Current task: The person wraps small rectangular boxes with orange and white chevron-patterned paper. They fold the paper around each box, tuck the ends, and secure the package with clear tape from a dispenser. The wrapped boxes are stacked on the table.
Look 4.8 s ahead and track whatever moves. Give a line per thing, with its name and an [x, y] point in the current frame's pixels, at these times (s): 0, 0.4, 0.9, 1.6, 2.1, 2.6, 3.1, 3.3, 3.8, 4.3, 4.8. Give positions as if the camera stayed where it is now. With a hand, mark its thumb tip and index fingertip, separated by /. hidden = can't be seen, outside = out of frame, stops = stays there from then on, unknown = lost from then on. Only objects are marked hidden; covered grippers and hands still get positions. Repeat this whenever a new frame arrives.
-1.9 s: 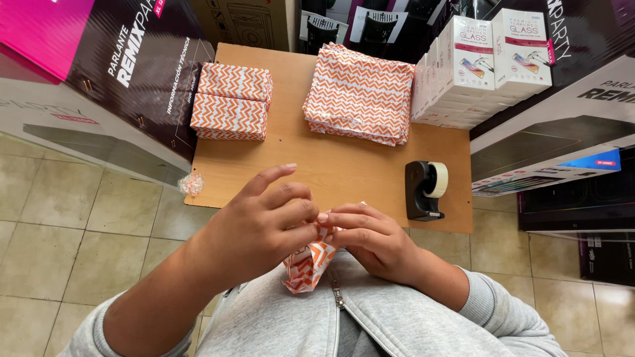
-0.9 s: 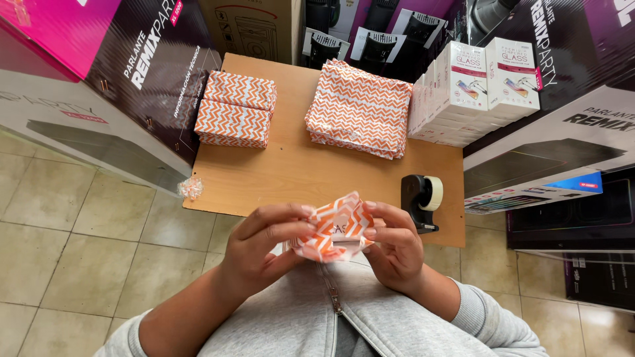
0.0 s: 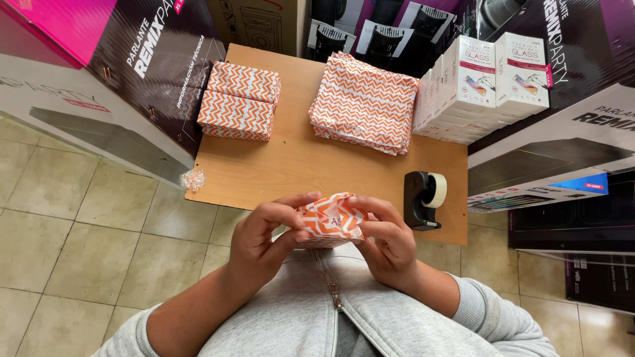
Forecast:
small box wrapped in orange and white chevron paper: [330, 222] [332, 224] [323, 220] [328, 237] [340, 240] [341, 240] [339, 239] [335, 238] [336, 229] stops
left hand: [310, 233]/[304, 221] [322, 241]/[322, 236] [310, 229]/[306, 231] [321, 257]/[321, 252] [324, 243]/[315, 244] [332, 233]/[332, 223] [324, 229]/[330, 239] [324, 229]/[325, 247] [340, 250]/[331, 206] [339, 239]/[335, 221] [345, 242]/[349, 222]
right hand: [355, 234]/[354, 227] [351, 241]/[350, 234] [342, 233]/[339, 233] [332, 259]/[331, 245] [358, 252]/[374, 230] [354, 230]/[353, 211] [340, 244]/[340, 230] [351, 236]/[341, 237] [345, 221]/[344, 214] [338, 232]/[341, 224] [345, 232]/[348, 229]

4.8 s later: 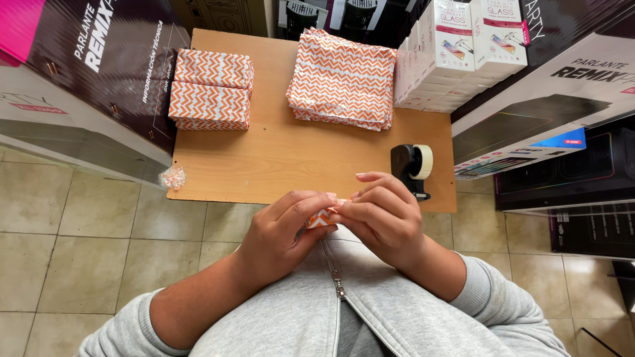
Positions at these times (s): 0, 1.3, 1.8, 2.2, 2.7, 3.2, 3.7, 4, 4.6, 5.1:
small box wrapped in orange and white chevron paper: [325, 214] [307, 195] [317, 200] [323, 202] [329, 186] [348, 180] [380, 200] [381, 157] [348, 161] [254, 177]
left hand: [335, 223]/[337, 202] [281, 208]/[293, 198] [288, 211]/[302, 203] [293, 216]/[308, 209] [317, 208]/[330, 209] [333, 203]/[349, 202] [369, 208]/[383, 188] [369, 184]/[383, 171] [352, 189]/[342, 165] [218, 170]/[215, 145]
right hand: [333, 213]/[336, 209] [428, 187]/[422, 190] [425, 210]/[420, 217] [384, 217]/[383, 224] [341, 206]/[352, 206] [353, 200]/[402, 193] [382, 211]/[398, 201] [402, 185]/[429, 168] [375, 159]/[366, 141] [282, 167]/[288, 142]

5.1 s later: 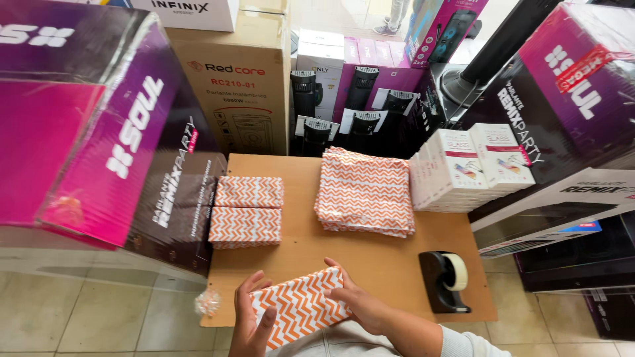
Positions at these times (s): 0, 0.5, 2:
small box wrapped in orange and white chevron paper: [300, 306] [293, 244] [260, 198]
left hand: [270, 309]/[261, 275] [217, 302]/[223, 282] [200, 326]/[207, 314]
right hand: [326, 293]/[326, 260] [325, 253]/[327, 249] [283, 199]/[292, 198]

